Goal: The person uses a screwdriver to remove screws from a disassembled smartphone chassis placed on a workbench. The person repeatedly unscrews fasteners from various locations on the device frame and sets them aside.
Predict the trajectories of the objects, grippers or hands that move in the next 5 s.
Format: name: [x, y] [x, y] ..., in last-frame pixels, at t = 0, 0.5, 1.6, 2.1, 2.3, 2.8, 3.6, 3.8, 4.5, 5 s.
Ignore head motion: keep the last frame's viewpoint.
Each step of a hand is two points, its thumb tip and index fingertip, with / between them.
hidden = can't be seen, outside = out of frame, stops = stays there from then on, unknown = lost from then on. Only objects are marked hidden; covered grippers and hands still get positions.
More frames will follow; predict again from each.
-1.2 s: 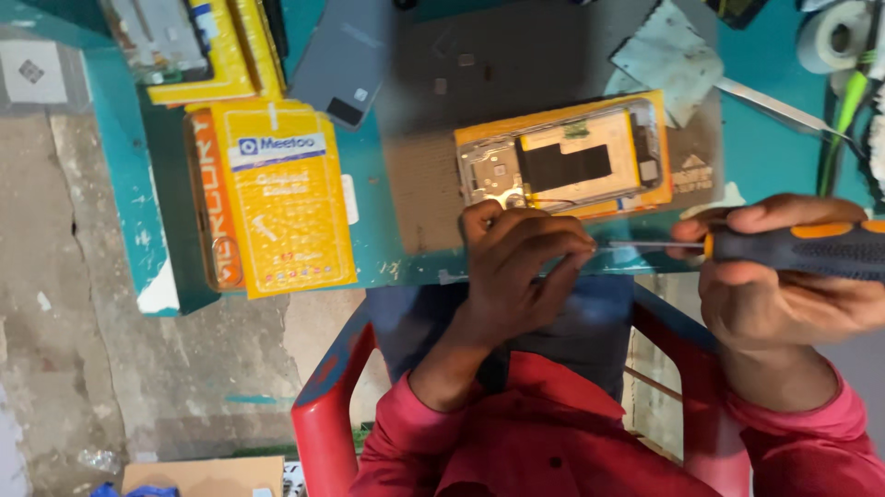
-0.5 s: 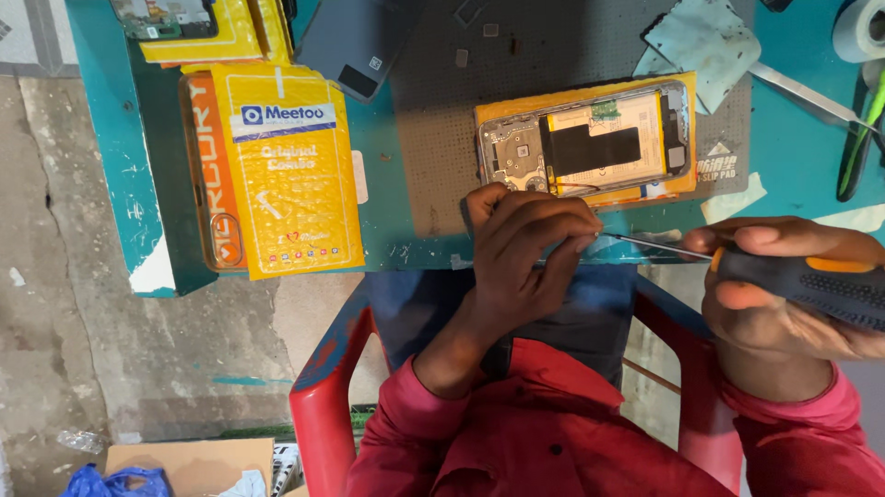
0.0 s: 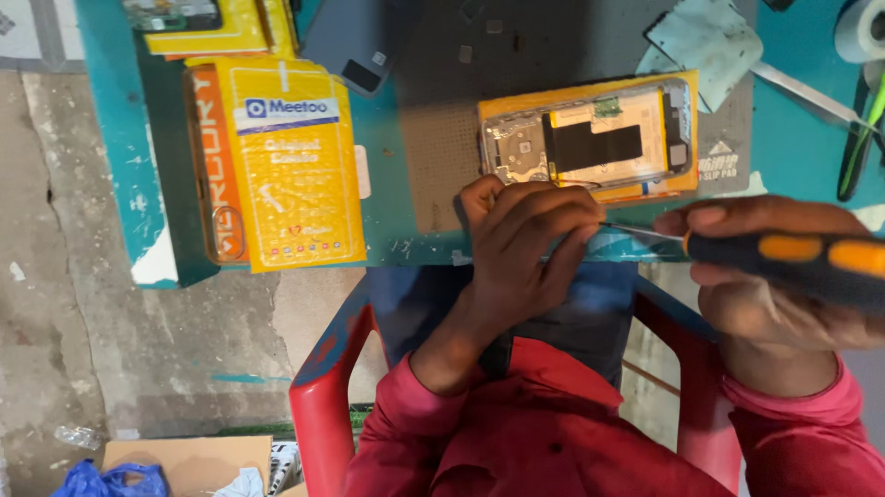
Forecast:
black and orange screwdriver: [767, 251] [617, 62] [575, 62] [574, 63] [572, 64] [571, 62] [566, 60] [545, 72] [556, 65] [550, 77]
left hand: [595, 222]/[590, 215] [512, 139]/[513, 120] [490, 125]/[501, 119] [482, 128]/[499, 117] [478, 132]/[500, 112] [482, 131]/[500, 107] [472, 137]/[496, 96] [500, 145]/[484, 84] [541, 216]/[459, 83] [540, 215]/[455, 86]
right hand: [724, 247]/[726, 238] [591, 92]/outside [554, 93]/outside [547, 94]/[600, 3] [543, 96]/[598, 3] [541, 96]/[594, 0] [528, 106]/outside [525, 117]/[542, 24] [531, 121]/[554, 15] [534, 119]/[544, 36]

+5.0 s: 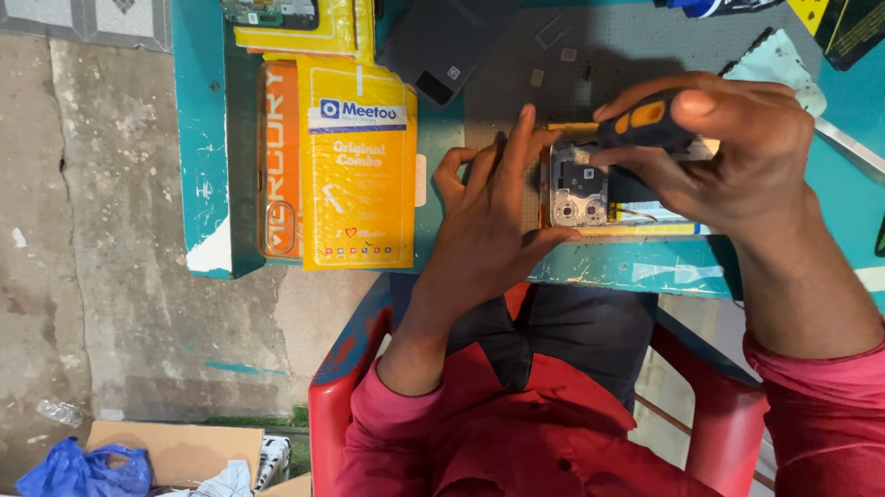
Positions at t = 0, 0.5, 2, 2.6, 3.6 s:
black and orange screwdriver: [639, 124] [644, 114] [744, 70] [776, 72] [771, 131]
left hand: [585, 246]/[522, 113] [582, 246]/[520, 111] [567, 171]/[569, 128] [564, 156]/[577, 128] [506, 134]/[510, 109]
right hand: [599, 156]/[665, 94] [612, 148]/[666, 75] [664, 96]/[715, 55] [712, 114]/[715, 111] [742, 152]/[753, 144]

